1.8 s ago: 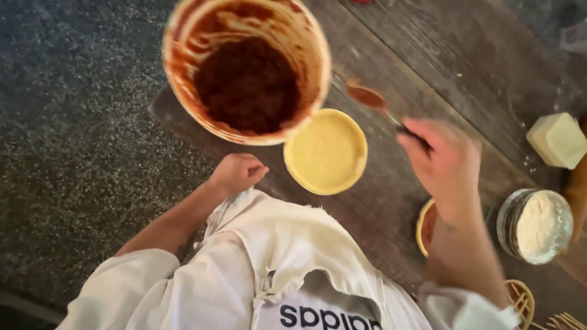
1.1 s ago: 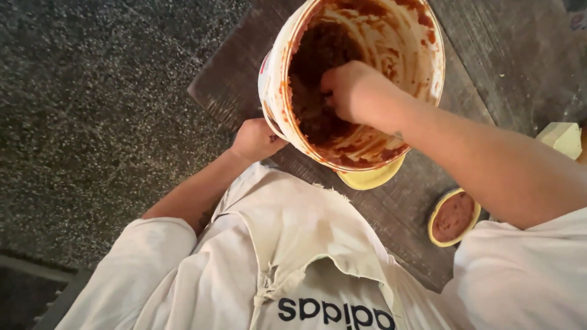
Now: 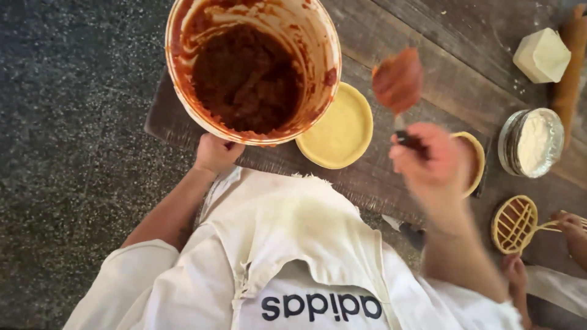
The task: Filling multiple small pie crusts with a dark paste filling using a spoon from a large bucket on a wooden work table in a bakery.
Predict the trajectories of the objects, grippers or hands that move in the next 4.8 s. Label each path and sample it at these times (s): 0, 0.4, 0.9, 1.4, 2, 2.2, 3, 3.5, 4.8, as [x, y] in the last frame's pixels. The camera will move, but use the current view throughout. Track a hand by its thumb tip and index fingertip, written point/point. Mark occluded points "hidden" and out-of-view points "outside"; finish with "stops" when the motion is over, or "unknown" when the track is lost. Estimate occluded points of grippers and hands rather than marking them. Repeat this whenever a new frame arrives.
metal spoon with black handle: [399, 115] [365, 123] [273, 64] [259, 102] [334, 65] [411, 90] [383, 114] hidden [361, 145]
left hand: [243, 143]/[230, 150] [240, 140]/[229, 142] [245, 140]/[235, 144] [250, 140]/[241, 139] [247, 139]/[239, 142] [242, 140]/[240, 137] [243, 146]/[238, 142] [242, 145]/[242, 147] [263, 151]/[259, 150]
right hand: [389, 148]/[399, 132] [358, 140]/[363, 138] [316, 57]/[298, 57] [264, 98]/[261, 95] [369, 79]/[353, 68] [433, 128]/[423, 126] [386, 139]/[385, 133] [294, 76]/[289, 78] [367, 156]/[368, 146]

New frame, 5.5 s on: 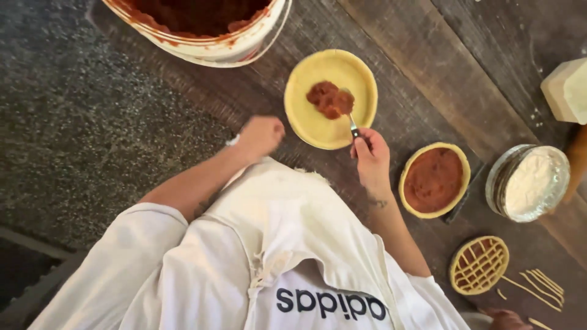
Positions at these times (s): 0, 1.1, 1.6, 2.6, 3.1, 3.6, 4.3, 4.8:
metal spoon with black handle: [350, 120] [334, 108] [342, 129] [349, 101] [330, 119] [327, 101] [326, 92] [369, 119]
left hand: [282, 132]/[281, 133] [230, 123]/[220, 86] [287, 77]/[289, 81] [293, 79]/[291, 86] [294, 78]/[292, 86] [295, 77]/[295, 83] [294, 78]/[293, 84] [285, 114]/[286, 120]
right hand: [359, 140]/[355, 135] [346, 130]/[343, 124] [351, 144]/[352, 138] [356, 114]/[354, 108] [342, 129]/[342, 124] [341, 113]/[338, 111] [334, 101]/[337, 101] [368, 140]/[370, 132]

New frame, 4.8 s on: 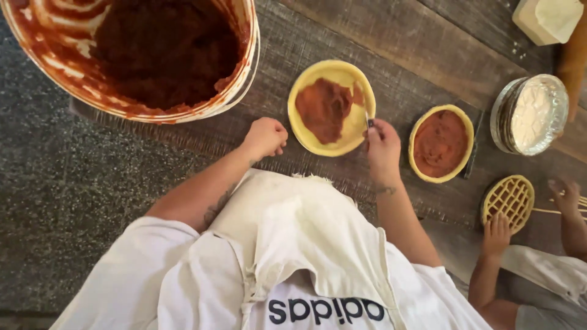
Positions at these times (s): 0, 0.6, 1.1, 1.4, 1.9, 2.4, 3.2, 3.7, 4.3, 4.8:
metal spoon with black handle: [365, 110] [342, 119] [334, 129] [328, 117] [332, 107] [351, 137] [341, 114] [340, 129] [334, 146] [342, 95]
small round pie crust in tin: [331, 107] [336, 123] [331, 125] [332, 121] [331, 121] [315, 113] [322, 115] stops
left hand: [284, 131]/[286, 136] [295, 112]/[297, 117] [293, 103]/[296, 110] [296, 101]/[297, 105] [295, 101]/[297, 105] [272, 104]/[275, 109] [278, 114]/[279, 116] [280, 112]/[280, 116] stops
right hand: [370, 130]/[370, 121] [352, 134]/[349, 125] [355, 136]/[344, 129] [342, 134]/[340, 125] [343, 122]/[341, 114] [365, 155]/[363, 146] [352, 125]/[349, 118] [352, 135]/[346, 128] [349, 151]/[342, 141] [353, 111]/[353, 102]

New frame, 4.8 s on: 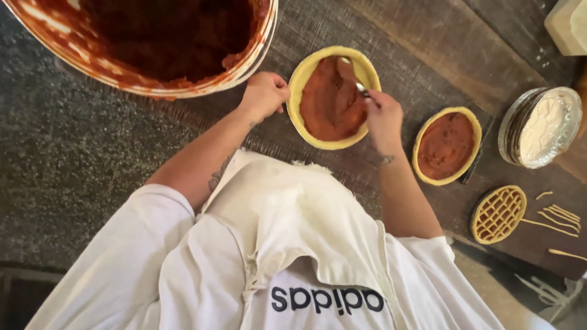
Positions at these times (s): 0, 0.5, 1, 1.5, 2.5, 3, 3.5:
metal spoon with black handle: [356, 82] [338, 123] [326, 94] [332, 83] [381, 103] [346, 141] [335, 121]
small round pie crust in tin: [334, 97] [333, 99] [334, 99] [331, 97] [341, 104] [346, 112] [346, 115]
left hand: [292, 93]/[289, 97] [291, 94]/[289, 99] [289, 93]/[288, 98] [286, 93]/[285, 97] [286, 121]/[289, 125] [303, 105]/[304, 107] [300, 106]/[304, 114]
right hand: [366, 102]/[366, 92] [357, 124]/[350, 118] [338, 112]/[338, 103] [349, 97]/[344, 86] [388, 121]/[389, 114] [360, 148]/[357, 139] [352, 134]/[348, 129]

